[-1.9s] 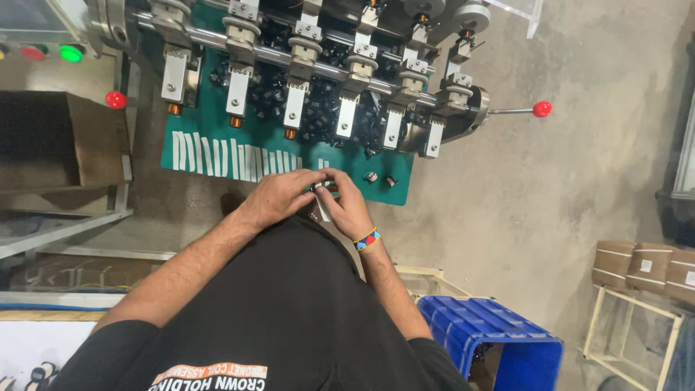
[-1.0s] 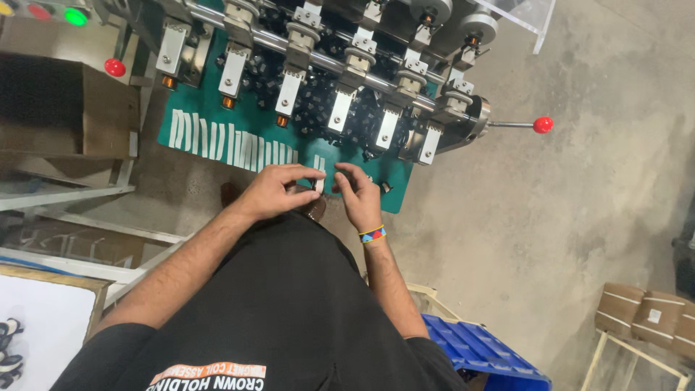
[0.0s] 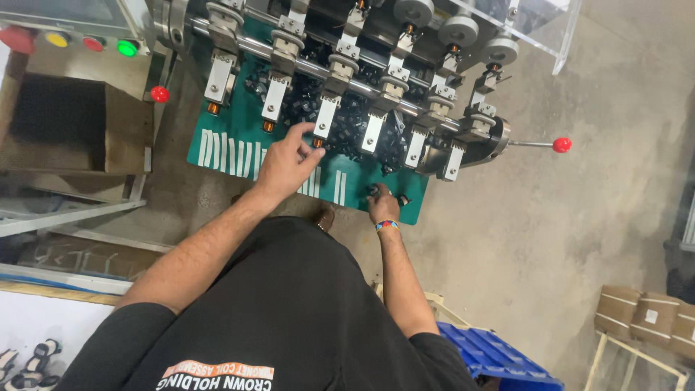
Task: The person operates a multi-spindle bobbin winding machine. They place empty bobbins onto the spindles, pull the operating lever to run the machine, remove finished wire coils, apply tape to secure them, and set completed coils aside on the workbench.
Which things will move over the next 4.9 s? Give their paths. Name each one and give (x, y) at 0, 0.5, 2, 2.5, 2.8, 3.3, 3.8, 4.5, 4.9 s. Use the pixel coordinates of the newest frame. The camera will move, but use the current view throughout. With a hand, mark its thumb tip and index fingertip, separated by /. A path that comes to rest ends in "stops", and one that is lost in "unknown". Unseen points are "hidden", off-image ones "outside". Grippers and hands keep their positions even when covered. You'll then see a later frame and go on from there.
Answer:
copper coil on black bobbin: (372, 192) (382, 177) stops
copper coil on black bobbin: (318, 142) (318, 142) (323, 173) (316, 175) (310, 191) (320, 187) (317, 179) (350, 193) (355, 200)
white tape strip: (343, 189) (343, 189) (343, 189) (343, 189) (349, 188) (328, 188) (326, 187) (354, 191) hidden
left hand: (319, 155)/(310, 129) (323, 167)/(324, 164) (326, 186)/(329, 167) (318, 183)/(310, 171) (313, 202)/(304, 184) (318, 198)/(324, 166) (320, 188)/(324, 171) (340, 201)/(351, 171) (333, 192)/(334, 173)
right hand: (367, 193)/(373, 180) (333, 192)/(334, 180) (342, 189)/(334, 200) (343, 192)/(346, 181) (342, 173)/(343, 165) (324, 191)/(325, 179) (335, 208)/(333, 208) (354, 200)/(353, 185) (349, 205)/(352, 195)

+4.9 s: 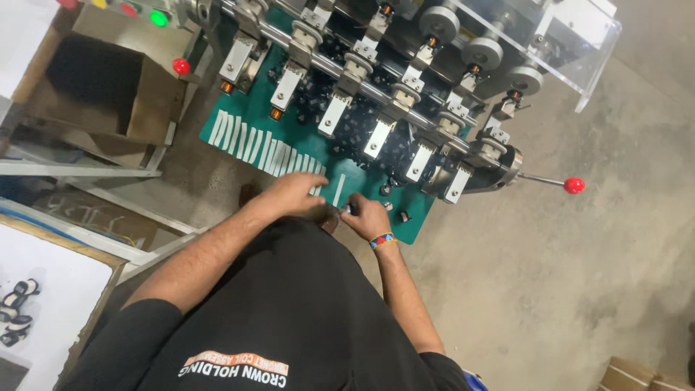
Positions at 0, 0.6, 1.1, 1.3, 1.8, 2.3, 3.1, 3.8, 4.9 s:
copper coil on black bobbin: (352, 207) (378, 180) stops
copper coil on black bobbin: (276, 114) (276, 114) (268, 126) (267, 162) (336, 172) (343, 178) (258, 159) (299, 180) (314, 187)
white tape strip: (339, 190) (339, 190) (339, 190) (339, 190) (339, 190) (339, 190) (339, 190) (328, 194) (313, 191)
left hand: (328, 194)/(333, 175) (297, 149)/(304, 145) (246, 144)/(250, 135) (259, 163)/(270, 150) (334, 176)/(341, 162) (342, 189)/(346, 174) (263, 171)/(260, 152) (301, 191)/(300, 168) (303, 187)/(314, 186)
right hand: (344, 211)/(350, 202) (309, 175)/(315, 162) (283, 115)/(272, 130) (287, 158)/(281, 182) (348, 191)/(330, 206) (358, 191)/(350, 202) (340, 182)/(354, 166) (324, 192)/(328, 189) (323, 190)/(322, 185)

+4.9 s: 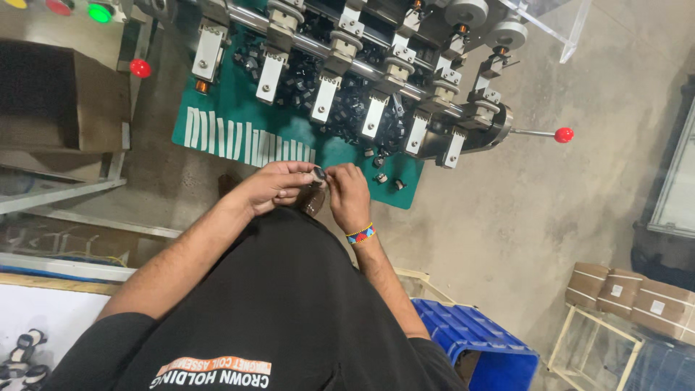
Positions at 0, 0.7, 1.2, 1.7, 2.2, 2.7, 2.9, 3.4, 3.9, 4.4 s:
copper coil on black bobbin: (317, 175) (313, 181) (337, 189) (365, 162) stops
copper coil on black bobbin: (202, 86) (202, 86) (202, 86) (202, 86) (200, 85) (245, 166) (270, 149) (336, 169) (326, 160) (276, 181)
left hand: (306, 176)/(315, 173) (313, 192)/(321, 154) (317, 171)/(302, 152) (243, 104)/(245, 102) (214, 149)/(222, 142) (232, 180)/(245, 158) (271, 158)/(277, 139) (329, 180)/(336, 162) (324, 167)/(316, 155) (280, 189)/(268, 171)
right hand: (328, 177)/(327, 172) (323, 176)/(324, 172) (337, 192)/(339, 183) (318, 178)/(319, 169) (202, 73)/(194, 87) (258, 152)/(259, 183) (295, 153)/(279, 185) (352, 163)/(346, 172) (322, 192)/(313, 193) (307, 144)/(309, 141)

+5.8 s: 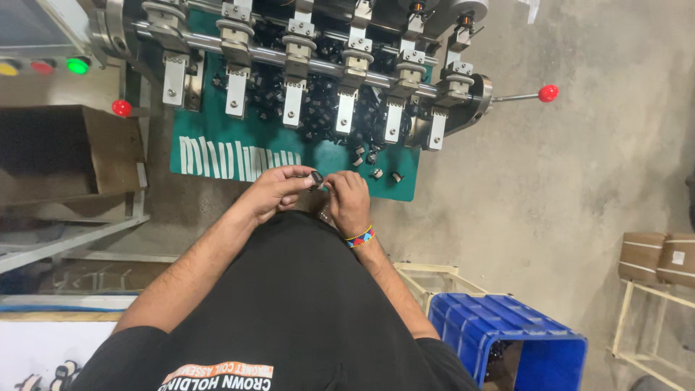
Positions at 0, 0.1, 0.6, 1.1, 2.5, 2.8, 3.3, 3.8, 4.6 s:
copper coil on black bobbin: (314, 178) (317, 180) (338, 187) (331, 191) (368, 170) stops
white tape strip: (320, 186) (318, 184) (344, 187) hidden hidden hidden hidden hidden hidden
handful of black bobbins: hidden hidden hidden hidden hidden hidden hidden (266, 111) (270, 163)
left hand: (308, 180)/(313, 176) (312, 183)/(317, 177) (335, 203)/(335, 167) (334, 200)/(326, 167) (285, 124)/(278, 90) (278, 130)/(280, 104) (276, 111)/(279, 112) (270, 119)/(272, 108) (275, 146)/(289, 143)
right hand: (328, 182)/(327, 178) (330, 183)/(330, 179) (353, 180)/(346, 175) (344, 197)/(337, 182) (331, 258)/(336, 259) (327, 254)/(334, 255) (325, 254)/(332, 256) (324, 253)/(331, 257) (295, 173)/(310, 156)

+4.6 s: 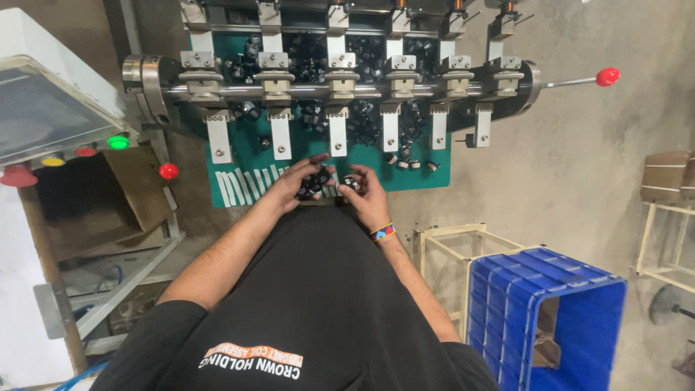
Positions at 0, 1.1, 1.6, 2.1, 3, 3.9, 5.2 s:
empty black bobbin: (352, 181) (464, 156) (470, 149) stops
empty black bobbin: hidden hidden (428, 185) (432, 180) (433, 151) stops
empty black bobbin: hidden hidden hidden hidden (393, 177) (385, 182) (392, 152)
handful of black bobbins: (314, 182) (395, 191) (394, 193) (393, 190) (370, 185) (361, 190) (326, 206)
left hand: (316, 165)/(327, 157) (410, 185)/(407, 173) (408, 176)/(403, 176) (410, 171)/(405, 172) (388, 174)/(382, 167) (375, 174)/(370, 166) (326, 173)/(334, 166)
right hand: (341, 188)/(351, 167) (459, 158)/(448, 153) (464, 147)/(451, 148) (417, 182)/(419, 169) (425, 152)/(415, 152) (381, 188)/(375, 174) (344, 183)/(342, 172)

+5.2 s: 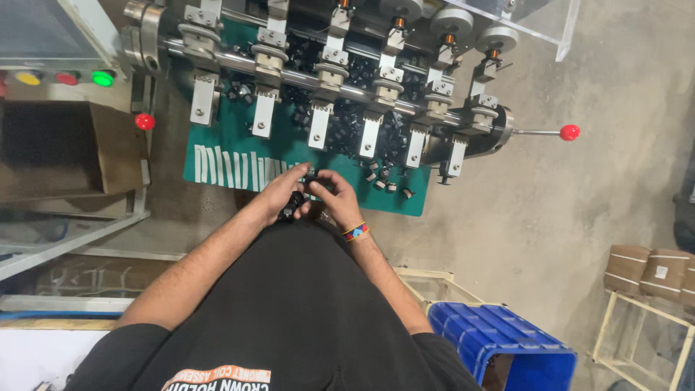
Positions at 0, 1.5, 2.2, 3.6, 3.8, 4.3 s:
empty black bobbin: (312, 177) (316, 157) stops
empty black bobbin: hidden (254, 181) (259, 147) stops
empty black bobbin: hidden (256, 205) (250, 193) (251, 140) (248, 140) (217, 140)
handful of black bobbins: (292, 203) (250, 192) hidden hidden hidden hidden
left hand: (299, 169)/(310, 167) (266, 168)/(264, 180) (240, 172)/(247, 174) (208, 192)/(192, 171) (217, 202)/(206, 185) (181, 222)/(173, 221)
right hand: (315, 185)/(317, 175) (317, 161)/(323, 158) (276, 155)/(273, 151) (228, 135)/(221, 136) (224, 132)/(215, 134) (312, 186)/(325, 171)

